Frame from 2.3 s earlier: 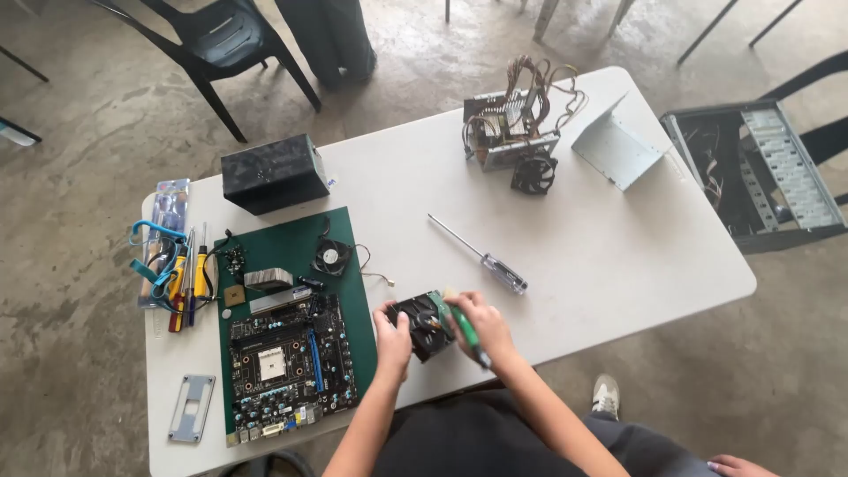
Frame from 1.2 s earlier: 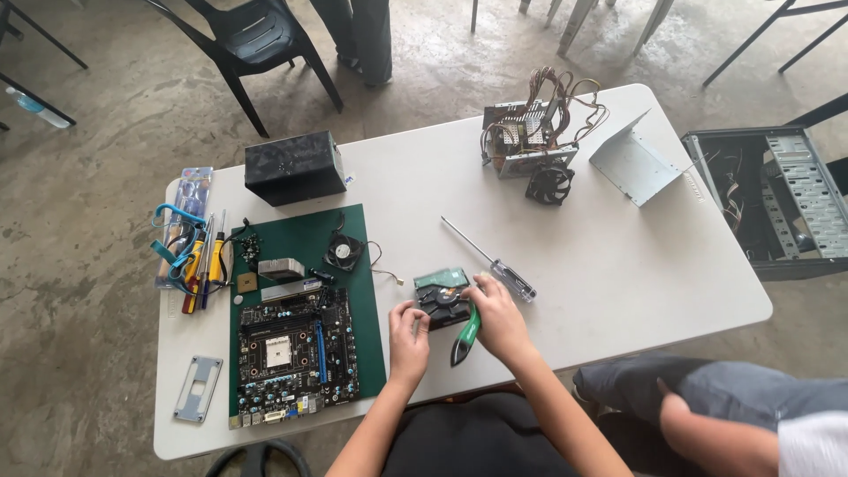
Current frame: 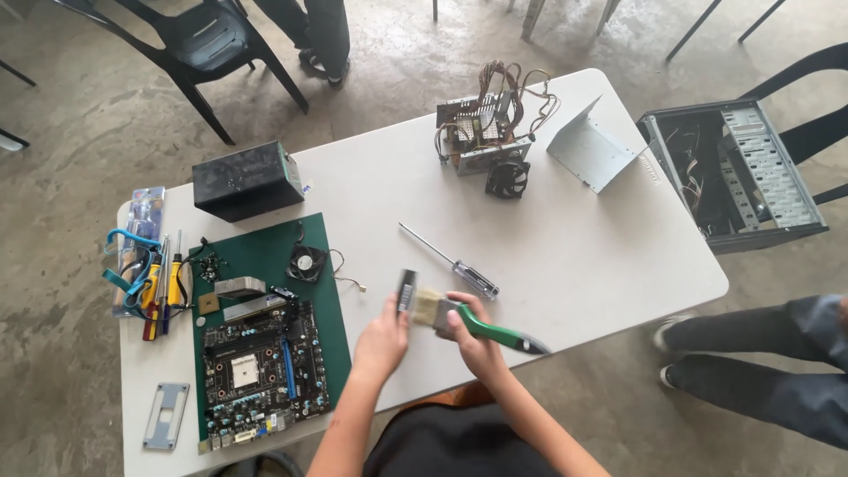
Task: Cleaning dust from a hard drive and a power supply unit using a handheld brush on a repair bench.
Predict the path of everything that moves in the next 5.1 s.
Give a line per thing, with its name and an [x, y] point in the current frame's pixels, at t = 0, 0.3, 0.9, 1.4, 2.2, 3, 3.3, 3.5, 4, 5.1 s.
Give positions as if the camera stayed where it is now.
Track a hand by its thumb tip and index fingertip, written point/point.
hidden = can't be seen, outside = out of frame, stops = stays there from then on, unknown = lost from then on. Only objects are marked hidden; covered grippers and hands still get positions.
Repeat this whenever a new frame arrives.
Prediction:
hard drive: [408, 299] [416, 314] [414, 313] [414, 315] [413, 329] [413, 317] [401, 325] [394, 333] [406, 337] [411, 347]
green-handled paintbrush: [472, 325] [476, 319] [471, 302] [454, 296] [405, 301] [426, 301] [434, 333] [432, 331] [455, 283] [438, 337]
left hand: [403, 319]/[395, 299] [400, 326]/[396, 315] [406, 326]/[399, 319] [410, 325]/[399, 318] [416, 324]/[405, 321] [420, 325]/[402, 319] [410, 327]/[393, 339] [396, 331]/[379, 340] [399, 355]/[395, 338] [396, 374]/[396, 349]
right hand: [448, 314]/[443, 298] [453, 313]/[447, 302] [434, 312]/[425, 300] [429, 306]/[419, 291] [399, 311]/[391, 305] [409, 305]/[401, 288] [412, 336]/[401, 320] [411, 336]/[401, 324] [426, 288]/[418, 284] [441, 347]/[420, 314]

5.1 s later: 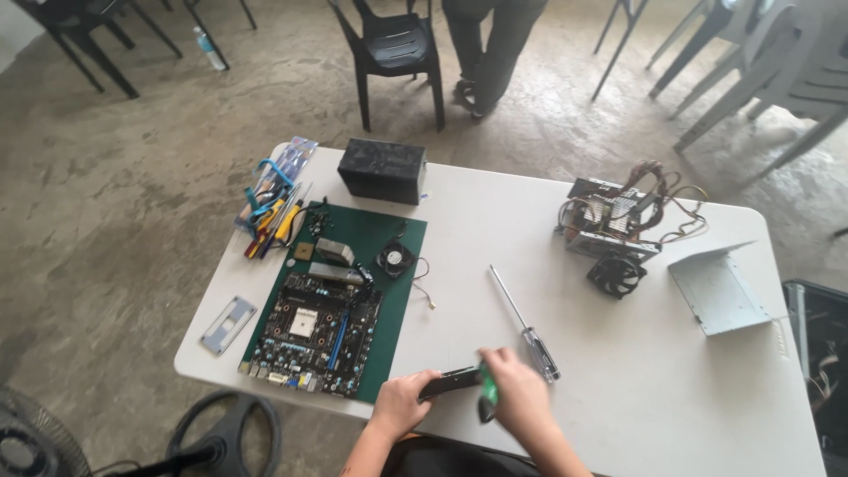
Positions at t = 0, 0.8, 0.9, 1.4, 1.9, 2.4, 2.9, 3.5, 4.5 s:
hard drive: [453, 382] [469, 375] [473, 372] [469, 369] [450, 372] [446, 372] [461, 360] [464, 369] [438, 384]
green-handled paintbrush: [488, 387] [544, 347] [555, 346] [562, 356] [508, 370] [511, 360] [524, 351] [526, 345] [508, 374]
left hand: [428, 399]/[440, 376] [445, 395]/[444, 376] [449, 394]/[454, 361] [487, 376]/[495, 360] [456, 381]/[465, 357] [436, 389]/[448, 359] [456, 373]/[446, 363] [457, 378]/[460, 365] [448, 390]/[443, 368]
right hand: [486, 398]/[481, 357] [542, 355]/[545, 335] [554, 352]/[555, 337] [527, 347]/[519, 341] [481, 370]/[473, 356] [481, 359]/[478, 351] [506, 344]/[495, 338] [516, 337]/[499, 331] [477, 369]/[473, 358]

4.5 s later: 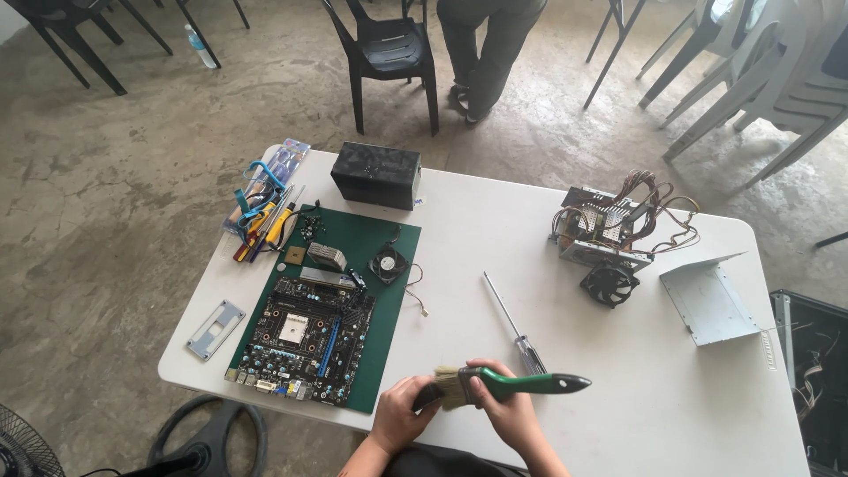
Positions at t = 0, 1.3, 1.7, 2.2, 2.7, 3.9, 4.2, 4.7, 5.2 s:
hard drive: [432, 394] [423, 365] [424, 369] [424, 366] [429, 365] [435, 382] stops
green-handled paintbrush: [504, 384] [488, 373] [486, 371] [463, 385] [470, 396] [477, 365] [479, 366] [471, 370] [482, 366]
left hand: [442, 400]/[437, 378] [399, 357]/[406, 357] [393, 355]/[406, 363] [399, 352]/[398, 346] [405, 350]/[414, 354] [412, 361]/[421, 361] [406, 364]/[414, 364] [407, 357]/[416, 353] [403, 358]/[410, 356]
right hand: [472, 379]/[468, 368] [472, 366]/[467, 345] [467, 366]/[464, 348] [440, 384]/[433, 366] [437, 399]/[433, 377] [445, 367]/[438, 349] [451, 366]/[446, 350] [440, 373]/[433, 357] [452, 364]/[451, 345]

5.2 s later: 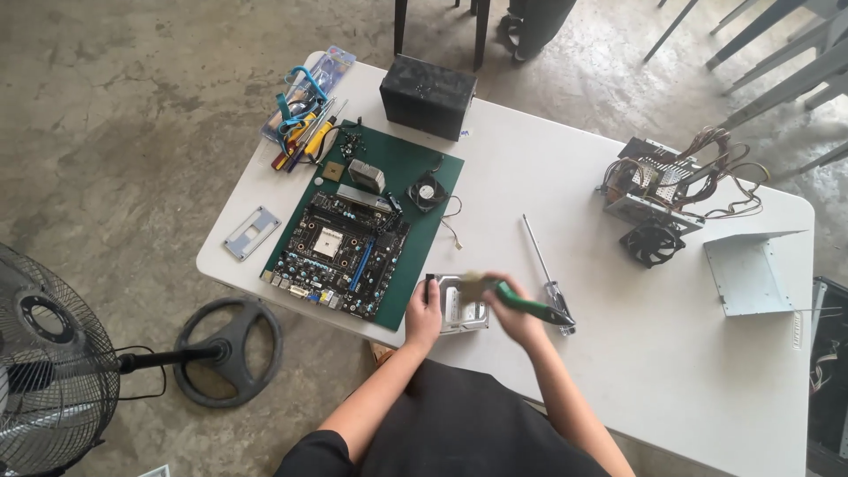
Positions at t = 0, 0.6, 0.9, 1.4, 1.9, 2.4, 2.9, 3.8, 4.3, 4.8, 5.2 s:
hard drive: [457, 303] [457, 304] [454, 300] [454, 299] [452, 300] [455, 304] [477, 306] [489, 317] [497, 316] [488, 316] [471, 309]
green-handled paintbrush: [510, 298] [507, 313] [511, 307] [491, 336] [494, 329] [497, 323] [495, 356] [507, 340] [526, 318] [518, 323] [525, 328]
left hand: [433, 280]/[438, 281] [435, 281]/[440, 282] [426, 277]/[431, 279] [427, 274]/[427, 276] [425, 275]/[423, 281] [427, 279]/[428, 282] [460, 293]/[446, 285] [477, 302]/[470, 298] [483, 312]/[475, 294] [478, 301]/[472, 292] [461, 284]/[454, 283]
right hand: [481, 292]/[482, 274] [485, 306]/[484, 284] [495, 303]/[492, 284] [455, 338]/[445, 316] [467, 329]/[458, 308] [471, 326]/[463, 307] [490, 349]/[476, 312] [536, 334]/[501, 321] [548, 321]/[505, 308] [548, 313]/[508, 289] [504, 310]/[501, 297]

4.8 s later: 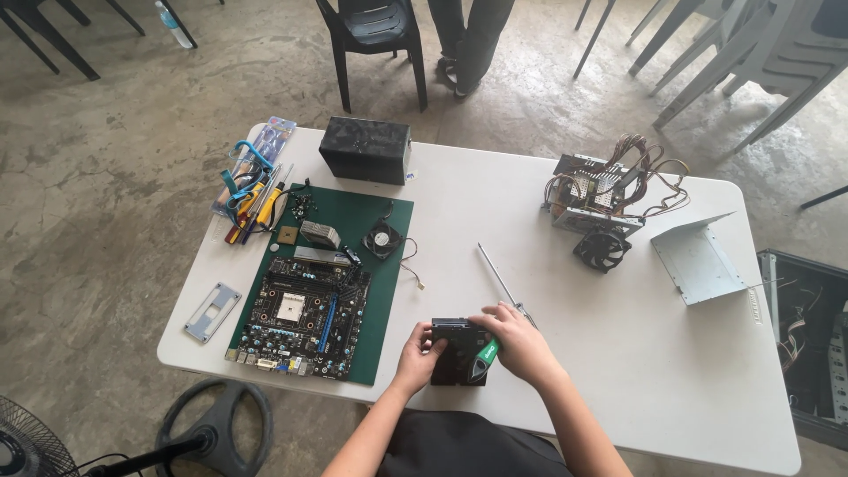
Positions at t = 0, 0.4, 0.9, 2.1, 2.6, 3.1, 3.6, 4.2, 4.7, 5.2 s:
hard drive: [458, 351] [443, 347] [451, 353] [408, 324] [415, 329] [436, 346] [427, 347] [438, 357] [436, 353] [436, 346]
green-handled paintbrush: [486, 354] [491, 358] [507, 336] [450, 348] [460, 353] [483, 338] [455, 347] [458, 335] [453, 361] [468, 326]
left hand: [447, 338]/[441, 329] [428, 324]/[422, 324] [444, 327]/[433, 310] [400, 302]/[398, 287] [408, 304]/[399, 285] [428, 321]/[417, 304] [417, 320]/[407, 312] [423, 332]/[421, 321] [422, 332]/[420, 321] [431, 320]/[421, 317]
right hand: [513, 338]/[471, 321] [467, 344]/[463, 331] [461, 345]/[466, 317] [424, 359]/[421, 340] [433, 360]/[426, 338] [452, 340]/[451, 320] [444, 372]/[435, 361] [439, 343]/[435, 324] [445, 378]/[437, 366] [438, 338]/[436, 317]

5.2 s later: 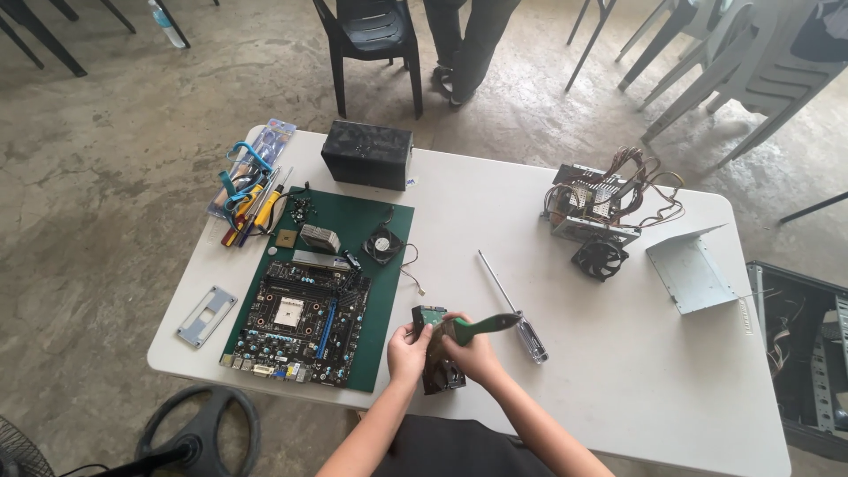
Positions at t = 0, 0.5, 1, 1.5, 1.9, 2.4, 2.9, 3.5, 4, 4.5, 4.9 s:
hard drive: [436, 350] [451, 341] [439, 337] [433, 315] [423, 303] [418, 300] [418, 301] [431, 298] [432, 301] [349, 254] [307, 192]
green-handled paintbrush: [469, 329] [504, 345] [487, 334] [485, 312] [473, 318] [449, 353] [449, 356] [459, 349] [483, 355] [482, 356] [480, 328]
left hand: [431, 323]/[420, 320] [454, 320]/[442, 296] [436, 312]/[426, 296] [418, 293]/[402, 274] [404, 285]/[397, 261] [399, 282]/[392, 256] [399, 283]/[394, 256] [417, 279]/[406, 254] [408, 281]/[404, 257] [313, 231]/[316, 233] [270, 185]/[280, 197]
right hand: [439, 341]/[438, 320] [463, 358]/[463, 337] [449, 341]/[450, 320] [455, 304]/[460, 284] [442, 309]/[441, 287] [435, 346]/[423, 326] [441, 330]/[424, 315] [448, 327]/[440, 309] [467, 338]/[460, 324] [465, 334]/[472, 314] [476, 312]/[482, 298]

